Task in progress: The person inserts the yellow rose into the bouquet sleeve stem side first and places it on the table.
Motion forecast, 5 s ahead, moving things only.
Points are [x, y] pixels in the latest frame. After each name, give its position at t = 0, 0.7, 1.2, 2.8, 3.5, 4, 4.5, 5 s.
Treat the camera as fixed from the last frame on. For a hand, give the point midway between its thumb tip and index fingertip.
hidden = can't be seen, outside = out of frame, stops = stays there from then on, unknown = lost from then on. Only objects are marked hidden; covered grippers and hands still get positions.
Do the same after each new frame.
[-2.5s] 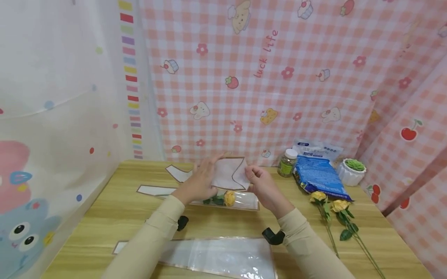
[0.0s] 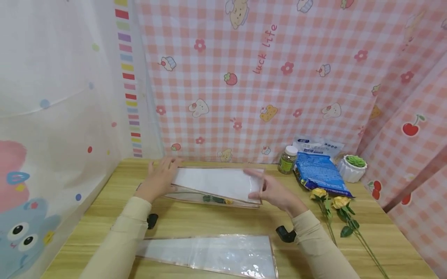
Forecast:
clear bouquet sleeve: [211, 183] [223, 190] stops
yellow rose with light leaves: [352, 224] [352, 224] [352, 224] hidden [360, 218] [358, 203] [347, 184] [347, 173]
left hand: [183, 173] [228, 185] stops

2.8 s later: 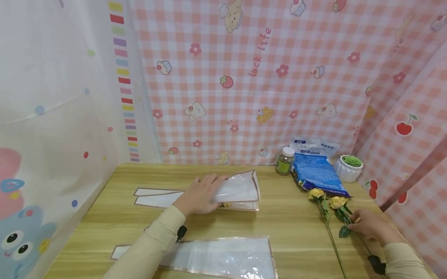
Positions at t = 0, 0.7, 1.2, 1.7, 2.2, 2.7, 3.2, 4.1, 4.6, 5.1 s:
yellow rose with light leaves: hidden [358, 217] [355, 203] [345, 184] [343, 173] [338, 171] [329, 169] [301, 175] [289, 179] [277, 182]

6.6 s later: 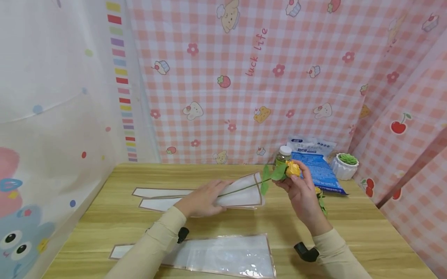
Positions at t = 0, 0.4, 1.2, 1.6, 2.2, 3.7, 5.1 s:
yellow rose with light leaves: [260, 182] [257, 184] [252, 186] [252, 187] [250, 188] [240, 191] [230, 195]
right hand: [287, 166] [285, 167] [280, 171] [282, 175] [281, 173] [273, 180] [263, 183]

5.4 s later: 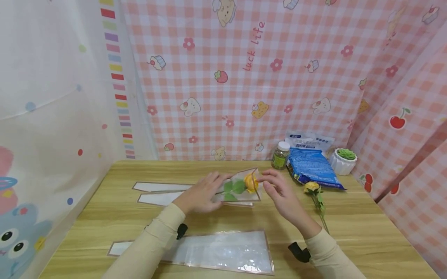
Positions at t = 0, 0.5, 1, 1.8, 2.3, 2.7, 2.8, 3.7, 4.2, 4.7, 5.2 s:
clear bouquet sleeve: [222, 192] [221, 191] [220, 192] [211, 181] [219, 162] [215, 165] [214, 165] [210, 170] stops
clear bouquet sleeve: [205, 250] [205, 250] [205, 250] [205, 250] [205, 250] [205, 250] [205, 250] [205, 250] [206, 250] [209, 250] [208, 259]
yellow rose with light leaves: [224, 191] [221, 192] [219, 194] [212, 184] [223, 164] [220, 166] [219, 166] [215, 170] stops
left hand: [227, 187] [226, 186] [227, 185] [219, 176] [190, 172] [183, 177] [183, 178] [202, 202] [201, 230] [205, 234] [223, 229]
right hand: [257, 180] [253, 180] [244, 185] [243, 182] [255, 165] [251, 162] [249, 163] [263, 181] [261, 239] [256, 240] [251, 230]

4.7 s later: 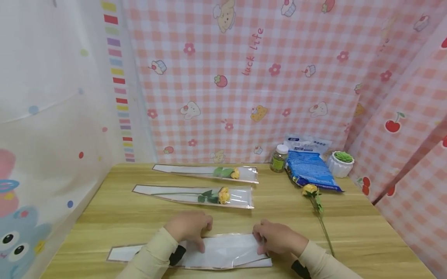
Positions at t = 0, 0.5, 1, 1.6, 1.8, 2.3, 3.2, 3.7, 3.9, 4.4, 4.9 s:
clear bouquet sleeve: [210, 252] [208, 261] [197, 218] [187, 218] [186, 218] [188, 216] [190, 214] [191, 219] [192, 218] [192, 218] [192, 223]
left hand: [205, 236] [223, 231] [233, 224] [227, 212] [225, 212] [226, 212] [224, 210] [226, 210] [226, 211] [225, 216] [225, 220]
right hand: [256, 242] [251, 232] [243, 220] [253, 207] [252, 201] [253, 201] [251, 200] [253, 204] [251, 206] [247, 215] [239, 211]

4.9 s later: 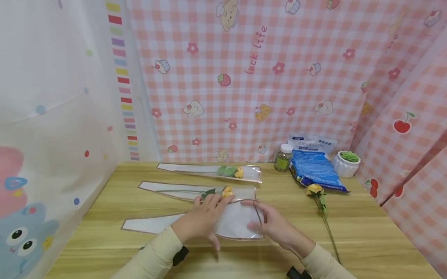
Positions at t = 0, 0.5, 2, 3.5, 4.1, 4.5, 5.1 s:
clear bouquet sleeve: [195, 222] [192, 217] [193, 212] [191, 213] [192, 215] stops
yellow rose with dark leaves: [324, 214] [324, 214] hidden [308, 183] [300, 185] [292, 187] [275, 194]
left hand: [227, 219] [229, 212] [226, 206] [224, 209] [227, 209] stops

